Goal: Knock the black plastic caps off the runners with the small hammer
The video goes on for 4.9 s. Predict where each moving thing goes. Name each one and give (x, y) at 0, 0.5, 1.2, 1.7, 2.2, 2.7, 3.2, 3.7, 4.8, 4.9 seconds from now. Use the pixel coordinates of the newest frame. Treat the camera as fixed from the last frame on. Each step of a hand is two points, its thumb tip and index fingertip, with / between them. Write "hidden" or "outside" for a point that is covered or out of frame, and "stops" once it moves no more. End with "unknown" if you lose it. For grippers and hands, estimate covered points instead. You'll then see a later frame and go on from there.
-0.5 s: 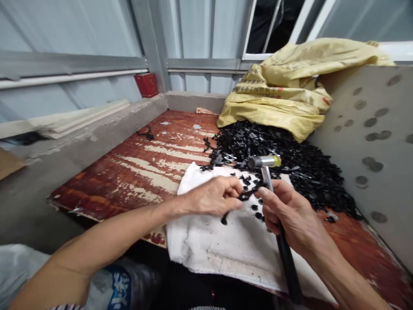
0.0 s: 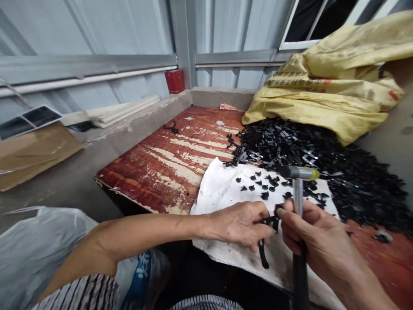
small hammer with yellow and black tips: (298, 208) (282, 208) (286, 211) (285, 210) (281, 209) (276, 172) (254, 179) (261, 184) (272, 198) (271, 200)
black plastic branched runner: (268, 231) (234, 202) (230, 185) (229, 185) (227, 183) (228, 182) (225, 183) (234, 193) (242, 193) (242, 194)
left hand: (276, 237)/(268, 229) (242, 196)/(238, 202) (234, 179)/(230, 183) (235, 179)/(230, 184) (233, 178)/(226, 180) (234, 179)/(229, 181) (230, 178)/(227, 181) (244, 189)/(237, 194) (250, 188)/(250, 188) (251, 185)/(248, 188)
right hand: (271, 206)/(284, 213) (265, 207)/(261, 199) (270, 207)/(269, 205) (270, 206)/(268, 204) (273, 203)/(265, 203) (274, 186)/(265, 157) (270, 194)/(252, 172) (253, 183)/(259, 190) (258, 197)/(264, 200) (257, 198)/(264, 203)

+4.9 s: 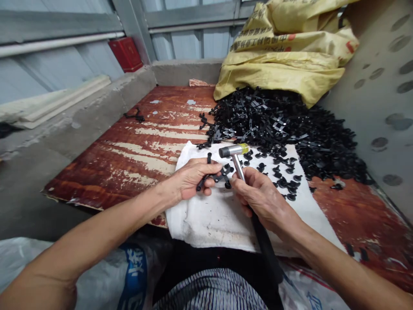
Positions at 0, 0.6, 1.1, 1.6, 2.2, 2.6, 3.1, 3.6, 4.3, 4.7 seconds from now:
small hammer with yellow and black tips: (241, 177) (259, 187) (259, 186) (253, 180) (245, 160) (249, 159) (240, 166) (257, 179) (259, 180) (256, 176)
black plastic branched runner: (214, 177) (217, 162) (217, 163) (217, 163) (216, 162) (215, 163) (195, 177) (213, 178) stops
left hand: (222, 166)/(218, 169) (220, 160)/(213, 157) (221, 159)/(214, 157) (222, 158)/(214, 156) (220, 159)/(214, 156) (219, 159)/(212, 155) (200, 166)/(197, 172) (221, 168)/(212, 177) (221, 169)/(213, 178) (221, 169)/(211, 174)
right hand: (228, 178)/(236, 181) (245, 186)/(253, 195) (246, 186)/(253, 195) (249, 182)/(243, 178) (261, 177)/(242, 155) (259, 175)/(242, 154) (255, 178)/(235, 159) (267, 189)/(251, 168) (267, 189)/(253, 169) (267, 186)/(250, 163)

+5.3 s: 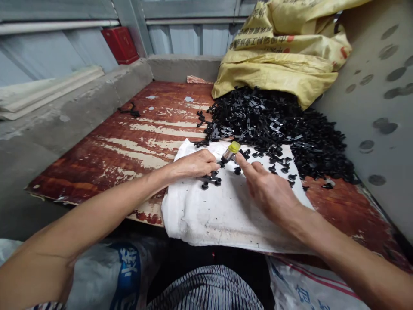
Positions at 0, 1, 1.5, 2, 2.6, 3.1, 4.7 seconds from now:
small hammer with yellow and black tips: (240, 162) (246, 154) (233, 164) (243, 181) (266, 191) (266, 192) (254, 184)
black plastic branched runner: (210, 177) (216, 168) (205, 175) (202, 202) (214, 195) stops
left hand: (217, 168)/(208, 173) (215, 160)/(215, 172) (206, 169)/(204, 175) (211, 203)/(196, 207) (225, 195)/(213, 202) (227, 195)/(214, 202) (225, 196)/(210, 204)
right hand: (257, 176)/(237, 154) (234, 157)/(237, 158) (223, 166)/(224, 165) (227, 181)/(232, 186) (251, 191)/(255, 194) (252, 193)/(257, 195) (270, 208)/(253, 179)

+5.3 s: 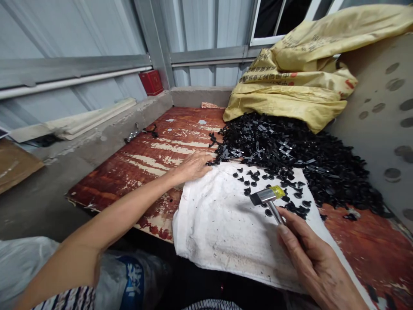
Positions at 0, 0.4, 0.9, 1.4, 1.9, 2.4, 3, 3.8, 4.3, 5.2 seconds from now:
small hammer with yellow and black tips: (280, 221) (288, 216) (284, 222) (280, 201) (285, 201) (303, 225) (286, 208) (308, 217) (308, 223) (293, 213)
black plastic branched runner: (215, 160) (218, 166) (247, 211) (230, 209) (228, 203) (233, 198) (251, 228) (236, 201) stops
left hand: (211, 168)/(215, 162) (217, 159)/(214, 162) (252, 202)/(243, 207) (234, 198)/(233, 202) (238, 194)/(237, 200) (241, 190)/(242, 195) (272, 223)/(261, 220) (240, 193)/(240, 199) stops
right hand: (277, 226)/(269, 208) (280, 213)/(278, 218) (259, 219)/(272, 228) (282, 207)/(273, 203) (290, 209)/(278, 200) (300, 229)/(289, 220) (270, 207)/(279, 215) (289, 215)/(292, 214) (288, 221)/(291, 219) (290, 216)/(282, 213)

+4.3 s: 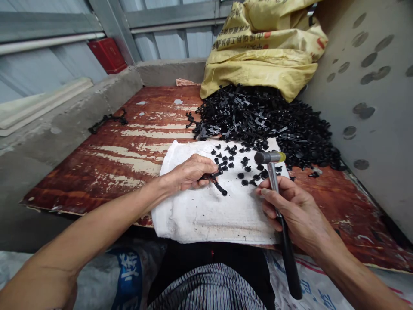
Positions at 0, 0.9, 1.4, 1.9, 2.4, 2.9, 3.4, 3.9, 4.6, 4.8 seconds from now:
small hammer with yellow and black tips: (275, 186) (263, 179) (261, 154) (242, 169) (245, 163) (272, 181) (273, 180) (266, 179) (251, 163) (269, 156)
black plastic branched runner: (212, 177) (213, 176) (213, 177) (222, 195) (215, 180) (220, 163) stops
left hand: (216, 170)/(216, 175) (218, 170)/(216, 174) (217, 171)/(214, 176) (231, 190)/(221, 196) (230, 171)/(223, 173) (224, 162)/(219, 162) stops
right hand: (257, 187)/(262, 186) (259, 182)/(253, 181) (261, 172)/(246, 146) (231, 173)/(239, 177) (234, 160)/(241, 168) (264, 181)/(266, 189) (265, 180)/(267, 188) (264, 182)/(258, 182) (268, 178)/(249, 156) (270, 170)/(254, 143)

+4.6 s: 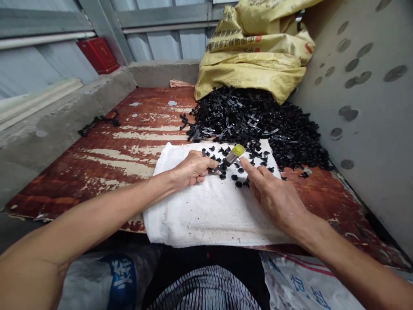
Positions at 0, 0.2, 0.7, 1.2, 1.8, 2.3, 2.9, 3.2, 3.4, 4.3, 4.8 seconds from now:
small hammer with yellow and black tips: (244, 166) (261, 160) (274, 180) (277, 187) (277, 187) (283, 183) (292, 176) (276, 176) (255, 182) (259, 190) (277, 193)
black plastic branched runner: (214, 166) (215, 167) (217, 182) (224, 191) (225, 191) (223, 189) (224, 190) (224, 192) (232, 206) (234, 192) (223, 199)
left hand: (217, 165)/(214, 164) (217, 165)/(215, 166) (220, 167)/(219, 173) (234, 179)/(225, 190) (234, 179)/(227, 189) (232, 179)/(223, 186) (233, 179)/(223, 187) (237, 182)/(226, 190) (246, 193)/(235, 201) (235, 182)/(223, 194) (236, 194)/(228, 200)
right hand: (260, 180)/(242, 159) (262, 173)/(246, 146) (274, 184)/(267, 164) (276, 190)/(270, 171) (275, 190)/(270, 172) unknown

